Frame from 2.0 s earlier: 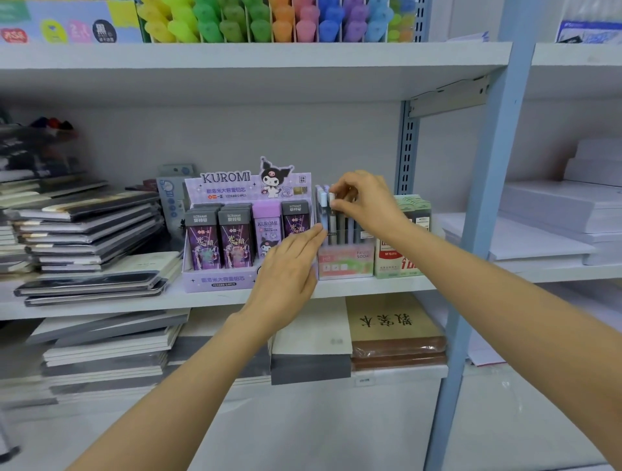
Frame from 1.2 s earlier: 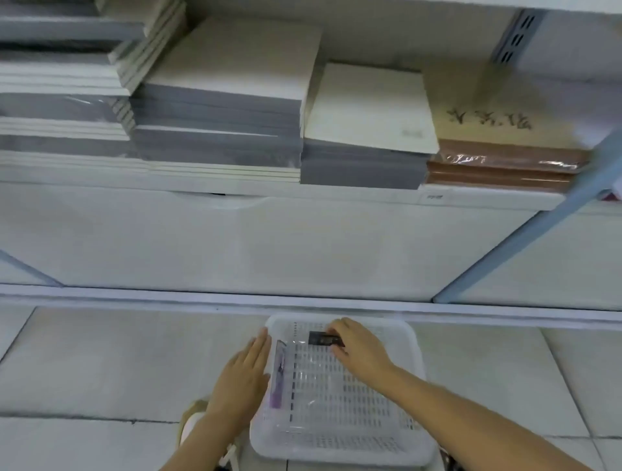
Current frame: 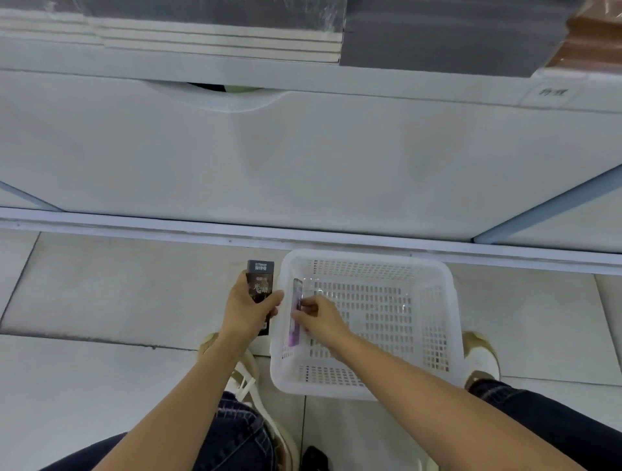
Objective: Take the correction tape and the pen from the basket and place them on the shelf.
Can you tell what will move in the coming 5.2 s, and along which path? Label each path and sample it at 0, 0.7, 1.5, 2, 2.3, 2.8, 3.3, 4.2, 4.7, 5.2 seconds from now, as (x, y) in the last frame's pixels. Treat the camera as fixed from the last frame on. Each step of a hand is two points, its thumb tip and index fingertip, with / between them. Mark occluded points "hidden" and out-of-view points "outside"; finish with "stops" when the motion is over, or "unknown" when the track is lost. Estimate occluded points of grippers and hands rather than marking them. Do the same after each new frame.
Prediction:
black holographic pencil lead case: (259, 294) (264, 257) hidden hidden hidden hidden hidden hidden hidden hidden
purple Kuromi pencil lead case: (295, 313) (330, 282) hidden hidden hidden hidden hidden hidden hidden hidden
left hand: (280, 292)/(267, 281) (300, 246)/(277, 244) unknown
right hand: (291, 311)/(296, 304) (321, 281)/(325, 248) unknown

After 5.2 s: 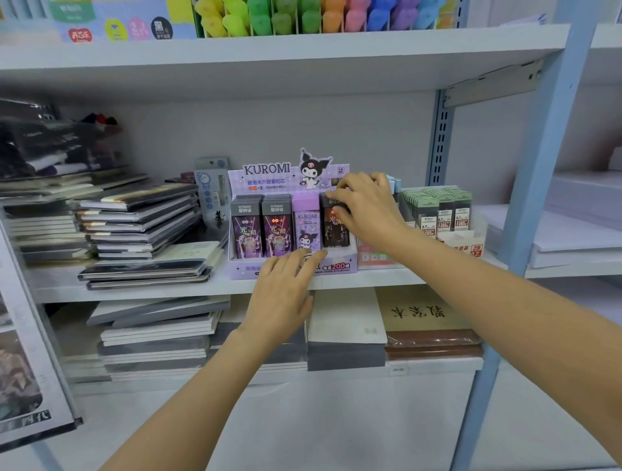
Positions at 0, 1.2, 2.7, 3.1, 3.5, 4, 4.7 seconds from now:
left hand: (306, 295)/(318, 250) (276, 216)/(266, 189) (308, 267)/(305, 236) (312, 270)/(305, 241) (393, 255)/(392, 214) (428, 219)/(415, 184) (406, 209)/(395, 175)
right hand: (333, 203)/(328, 188) (302, 211)/(299, 184) (325, 253)/(316, 223) (347, 243)/(337, 228) (442, 246)/(447, 238) (460, 192)/(462, 172) (428, 205)/(421, 183)

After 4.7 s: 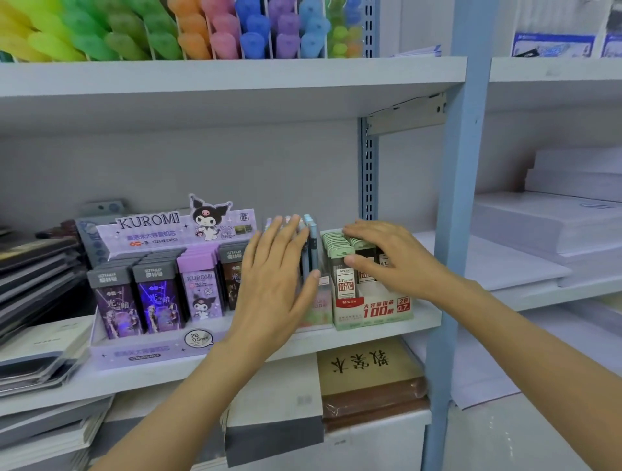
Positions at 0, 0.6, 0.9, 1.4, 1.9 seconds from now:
left hand: (317, 265)/(305, 222) (273, 235)/(259, 199) (274, 238)/(277, 214) (221, 273)/(210, 244) (243, 322)/(236, 289)
right hand: (345, 255)/(341, 225) (320, 222)/(311, 198) (296, 234)/(285, 219) (267, 247)/(260, 215) (273, 299)/(267, 256)

